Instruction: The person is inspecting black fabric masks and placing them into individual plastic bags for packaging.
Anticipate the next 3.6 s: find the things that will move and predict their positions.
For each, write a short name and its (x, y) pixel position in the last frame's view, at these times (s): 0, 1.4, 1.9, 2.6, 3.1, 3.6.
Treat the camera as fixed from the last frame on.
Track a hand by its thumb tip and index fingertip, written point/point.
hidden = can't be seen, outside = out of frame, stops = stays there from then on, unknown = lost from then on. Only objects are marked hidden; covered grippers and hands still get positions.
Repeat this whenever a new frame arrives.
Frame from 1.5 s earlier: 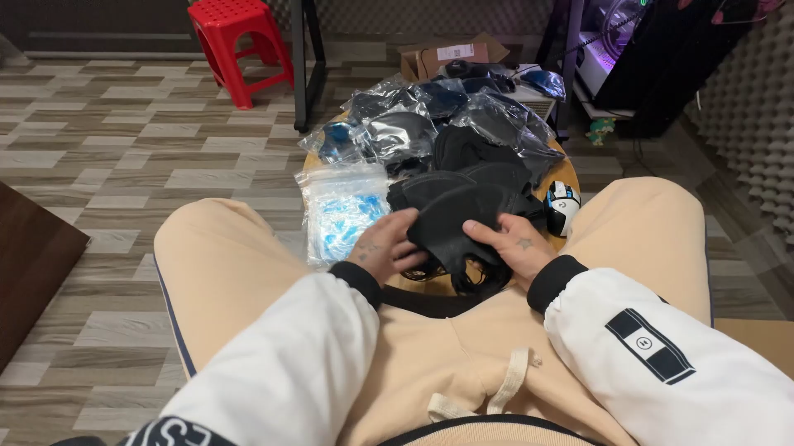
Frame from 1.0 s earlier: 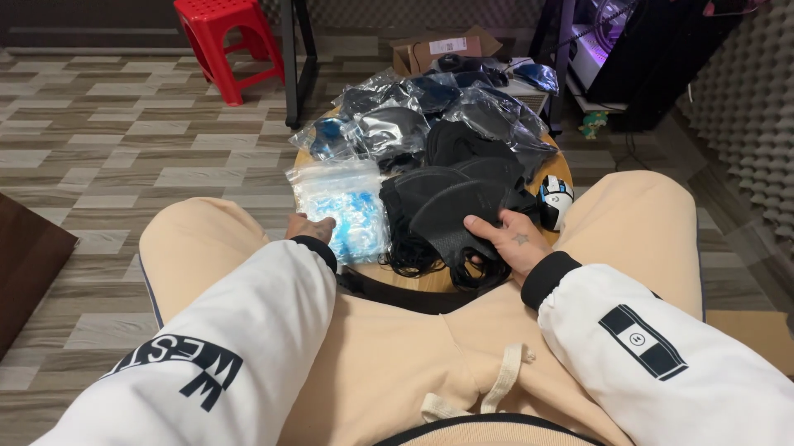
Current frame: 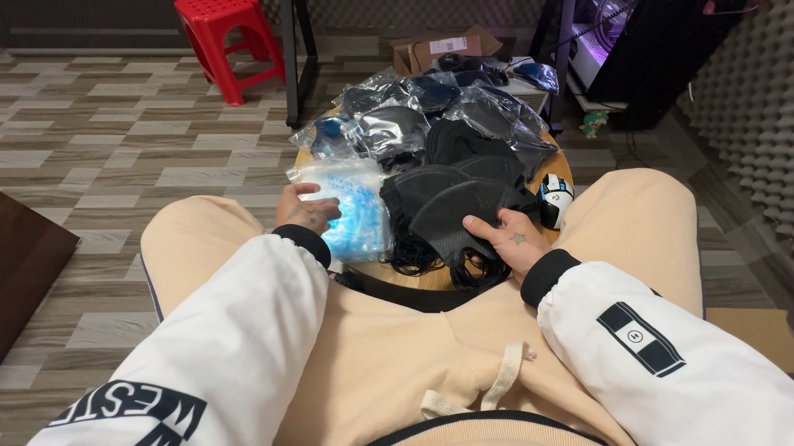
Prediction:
stack of black fabric masks: (457, 223) (472, 185) (460, 181) (441, 188) (420, 189) (428, 168)
clear plastic bag: (342, 208) (420, 222) (426, 203) (423, 191) (419, 187) (428, 162)
left hand: (333, 208)/(315, 189) (433, 205)/(426, 192) (432, 188)/(425, 177) (414, 186)/(398, 167) (404, 174)/(390, 169) (412, 156)/(393, 153)
right hand: (466, 221)/(471, 221) (469, 198)/(466, 183) (481, 199)/(471, 194) (473, 200)/(466, 197) (479, 189)/(478, 176) (450, 210)/(445, 210)

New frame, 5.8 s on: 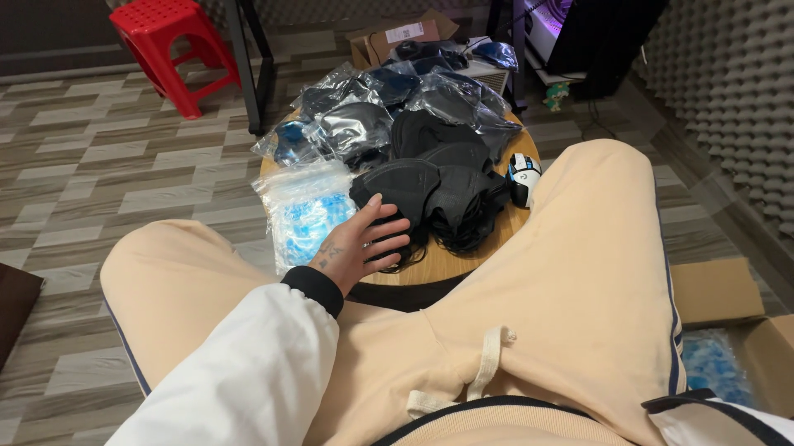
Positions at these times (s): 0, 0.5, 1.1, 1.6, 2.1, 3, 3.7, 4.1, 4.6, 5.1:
black fabric mask: (397, 193) (397, 193) (397, 193) (397, 193) (397, 193) (397, 193) (395, 193) (413, 198) (383, 231) (356, 231)
left hand: (377, 196)/(394, 209) (382, 203)/(395, 216) (382, 209)/(394, 219) (374, 216)/(382, 219) (355, 225)/(364, 226) (355, 227)/(362, 228) (355, 230)/(362, 230) (365, 214)/(362, 221) (386, 227)/(372, 229) (357, 218)/(343, 230)

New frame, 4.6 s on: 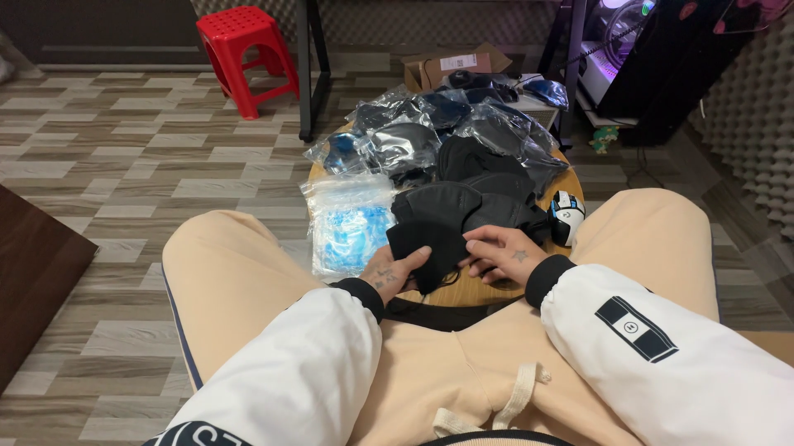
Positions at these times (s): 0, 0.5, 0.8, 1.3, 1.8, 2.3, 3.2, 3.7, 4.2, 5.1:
black fabric mask: (428, 250) (400, 246) (404, 250) (400, 250) (401, 251) (401, 253) (405, 249) hidden hidden hidden
black fabric mask: (437, 206) (437, 206) (437, 206) (437, 206) (437, 206) (436, 213) (487, 209) (433, 255) stops
left hand: (435, 247)/(417, 247) (404, 234)/(387, 244) (399, 241)/(385, 246) (389, 242)/(376, 247) (391, 241)/(376, 245) (392, 240)/(378, 246) (397, 235)/(385, 238) (409, 229)/(404, 240) (411, 225)/(407, 242) (406, 208)/(428, 211)
right hand: (470, 246)/(464, 242) (484, 231)/(474, 228) (461, 222)/(455, 212) (449, 243)/(443, 218) (448, 230)/(446, 215) (465, 218)/(471, 199) (525, 207)/(518, 204) (473, 245)/(470, 241) (464, 238)/(463, 248) (456, 240)/(447, 246)

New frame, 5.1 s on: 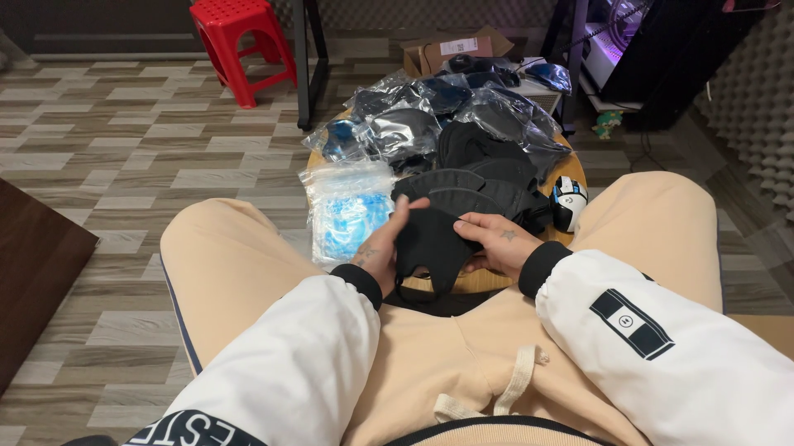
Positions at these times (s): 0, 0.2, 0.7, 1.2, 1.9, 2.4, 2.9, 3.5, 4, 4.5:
black fabric mask: (431, 245) (429, 246) (409, 247) (410, 244) (411, 245) hidden hidden hidden hidden hidden
black fabric mask: (438, 192) (438, 192) (438, 192) (438, 192) (461, 202) (429, 243) (427, 243) (427, 239) (430, 246) (412, 246)
left hand: (406, 192)/(429, 196) (418, 218)/(413, 232) (396, 218)/(384, 234) (399, 216)/(385, 231) (400, 216)/(386, 231) (407, 217)/(397, 231) (394, 187)/(399, 215) (379, 190)/(404, 185) (411, 201)/(422, 212) (396, 220)/(386, 233)
right hand: (457, 225)/(448, 232) (456, 227)/(450, 233) (490, 218)/(486, 215) (474, 225)/(472, 220) (504, 188)/(501, 184) (464, 221)/(462, 215) (457, 226)/(460, 223) (451, 219)/(444, 227) (446, 220)/(442, 227) (464, 232)/(464, 226)

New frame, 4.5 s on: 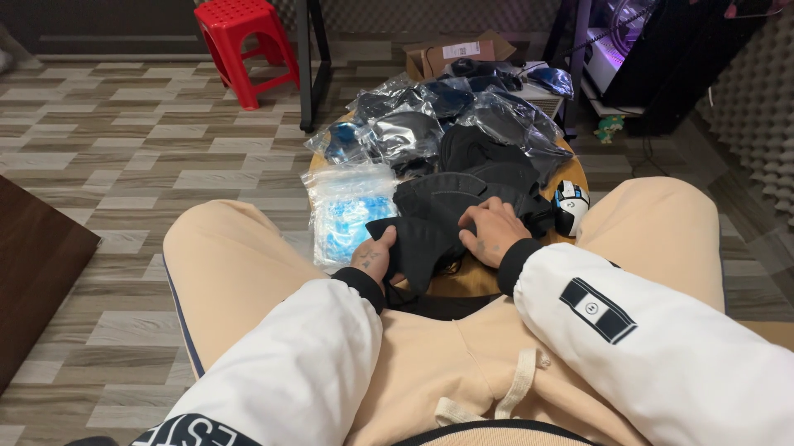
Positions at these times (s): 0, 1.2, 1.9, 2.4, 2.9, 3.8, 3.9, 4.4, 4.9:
black fabric mask: (440, 199) (452, 204) (435, 241) (430, 247) (431, 249) (421, 252) stops
left hand: (397, 221)/(387, 235) (396, 220)/(387, 233) (405, 217)/(399, 229) (395, 195)/(414, 222) (397, 199)/(415, 206) (410, 222)/(400, 237) stops
right hand: (465, 234)/(465, 228) (490, 196)/(489, 190) (461, 221)/(457, 214) (453, 226)/(454, 220) (454, 222)/(450, 231) (458, 227)/(458, 229) (462, 228)/(462, 226) (469, 233)/(467, 228) (491, 205)/(487, 193)

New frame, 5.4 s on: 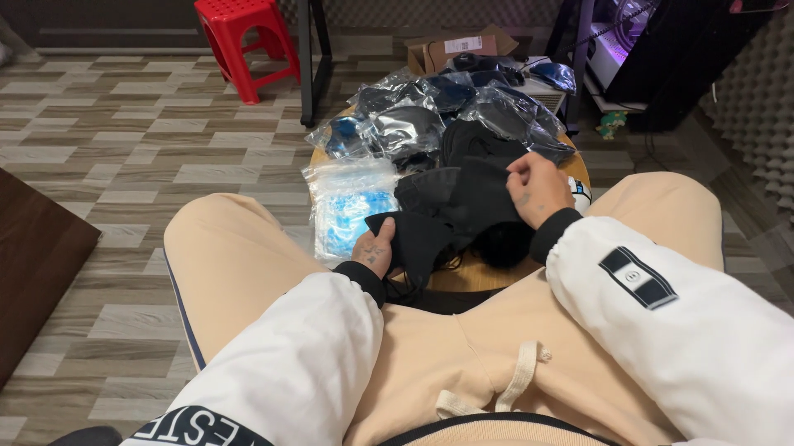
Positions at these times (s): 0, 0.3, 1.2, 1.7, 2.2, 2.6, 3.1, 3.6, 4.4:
black fabric mask: (481, 198) (465, 234) (432, 243) (430, 234) (431, 240) (416, 240) (411, 235) (411, 235) hidden
black fabric mask: hidden (441, 187) (441, 187) (441, 187) (441, 187) (441, 187) (441, 187) (454, 199) (430, 244)
left hand: (401, 212)/(388, 227) (399, 214)/(389, 227) (410, 197)/(404, 220) (386, 193)/(407, 184) (412, 204)/(422, 213) (404, 211)/(393, 226) (393, 209)/(386, 222) (394, 208)/(387, 222) (408, 217)/(405, 225)
right hand: (515, 181)/(511, 177) (487, 209)/(479, 204) (453, 219)/(455, 215) (454, 214)/(447, 222) (447, 213)/(446, 222) (462, 220)/(461, 219) (469, 227)/(472, 219) (491, 197)/(486, 188) (454, 221)/(446, 215)

